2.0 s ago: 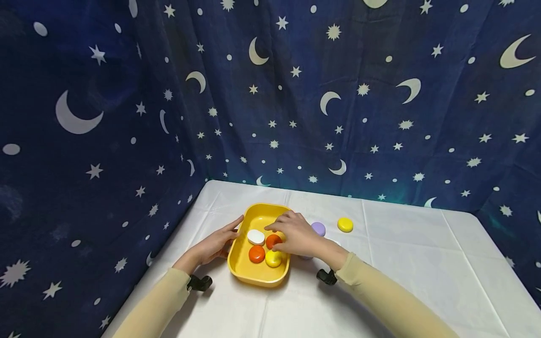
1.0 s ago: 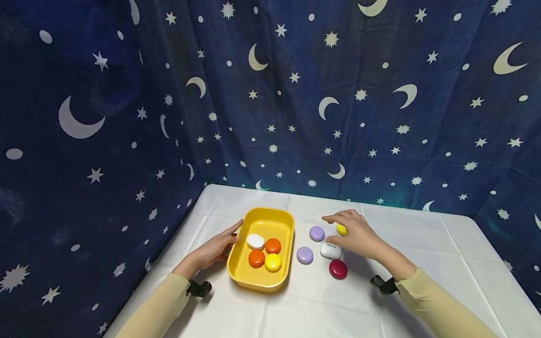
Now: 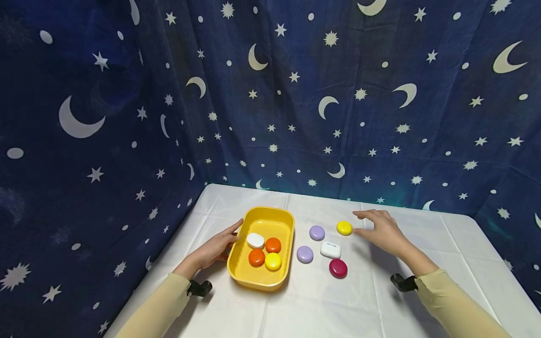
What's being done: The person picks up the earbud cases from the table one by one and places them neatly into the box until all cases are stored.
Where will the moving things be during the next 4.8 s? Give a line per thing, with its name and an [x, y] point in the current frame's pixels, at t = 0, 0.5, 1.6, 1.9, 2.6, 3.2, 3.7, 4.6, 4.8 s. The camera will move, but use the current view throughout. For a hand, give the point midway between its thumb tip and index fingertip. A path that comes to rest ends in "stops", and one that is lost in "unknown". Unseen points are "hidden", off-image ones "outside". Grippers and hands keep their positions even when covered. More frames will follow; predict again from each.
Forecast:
round yellow earbud case: [344, 228] [344, 228] [344, 227] [344, 227] [344, 227] [339, 223] [318, 216] [284, 224] [283, 225]
right hand: [357, 223] [360, 221] [348, 229] [347, 230] [346, 230] [342, 225] [320, 218] [285, 226] [284, 228]

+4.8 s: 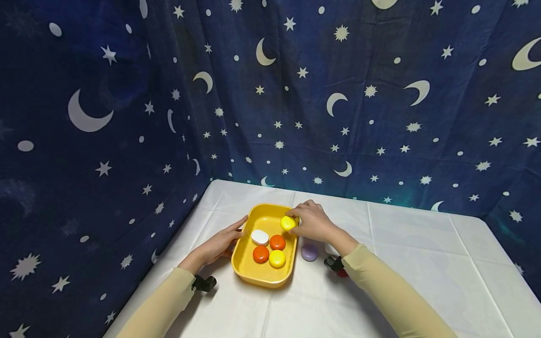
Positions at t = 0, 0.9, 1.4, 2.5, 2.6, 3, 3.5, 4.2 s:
right hand: [289, 226] [296, 219] [312, 217] [344, 246] [344, 249] [348, 265] [346, 272] [346, 274]

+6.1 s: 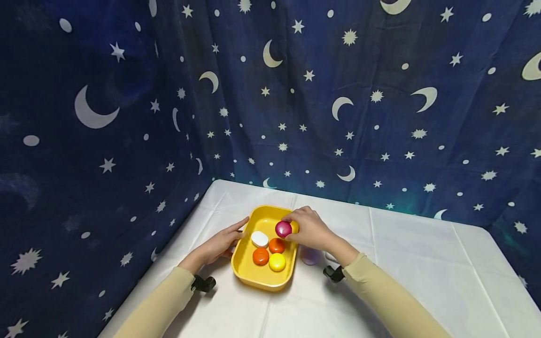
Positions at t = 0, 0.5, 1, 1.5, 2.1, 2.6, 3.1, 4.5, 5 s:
round magenta earbud case: [283, 229] [274, 227] [271, 232] stops
right hand: [285, 232] [275, 230] [278, 226] [292, 222] [325, 225] [339, 241] [341, 254] stops

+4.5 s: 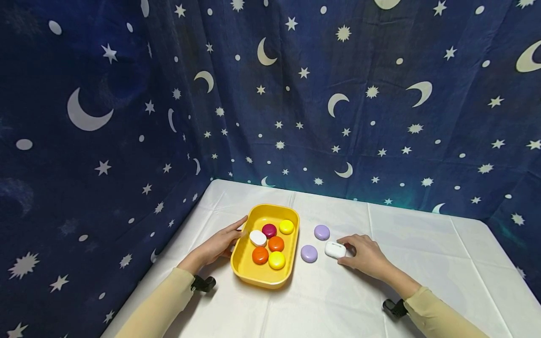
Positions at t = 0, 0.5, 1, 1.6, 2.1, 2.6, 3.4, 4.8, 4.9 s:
white rectangular earbud case: [336, 250] [336, 250] [336, 240] [310, 222] [280, 226] [262, 238] [252, 268] stops
right hand: [341, 253] [340, 254] [342, 243] [315, 226] [285, 229] [267, 239] [261, 238] [319, 226] [322, 226]

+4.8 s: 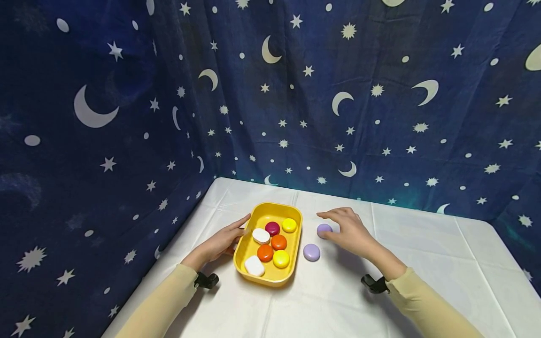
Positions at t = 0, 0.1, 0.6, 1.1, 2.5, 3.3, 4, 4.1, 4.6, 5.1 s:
round lavender earbud case: [325, 230] [325, 230] [325, 230] [325, 230] [324, 231] [312, 216] [290, 225] [290, 226] [292, 235] [288, 242]
right hand: [322, 225] [325, 225] [339, 221] [340, 221] [327, 233] [314, 218] [291, 226] [290, 227] [294, 225] [309, 220]

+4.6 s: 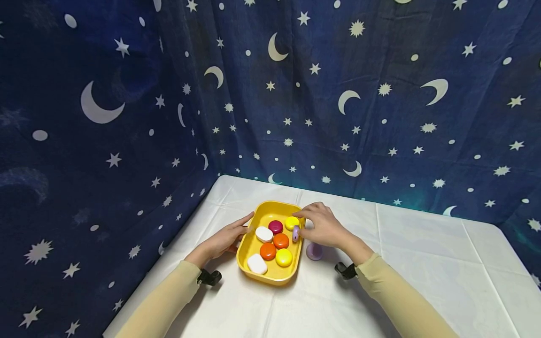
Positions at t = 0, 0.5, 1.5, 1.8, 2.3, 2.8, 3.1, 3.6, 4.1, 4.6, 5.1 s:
round lavender earbud case: [314, 252] [314, 252] [314, 252] [314, 252] [314, 252] [315, 252] [315, 252] [315, 251] [316, 248] [321, 232] [312, 221]
right hand: [298, 224] [313, 220] [322, 247] [321, 252] [319, 253] [317, 253] [317, 254] [316, 254] [318, 251] [324, 234] [313, 223]

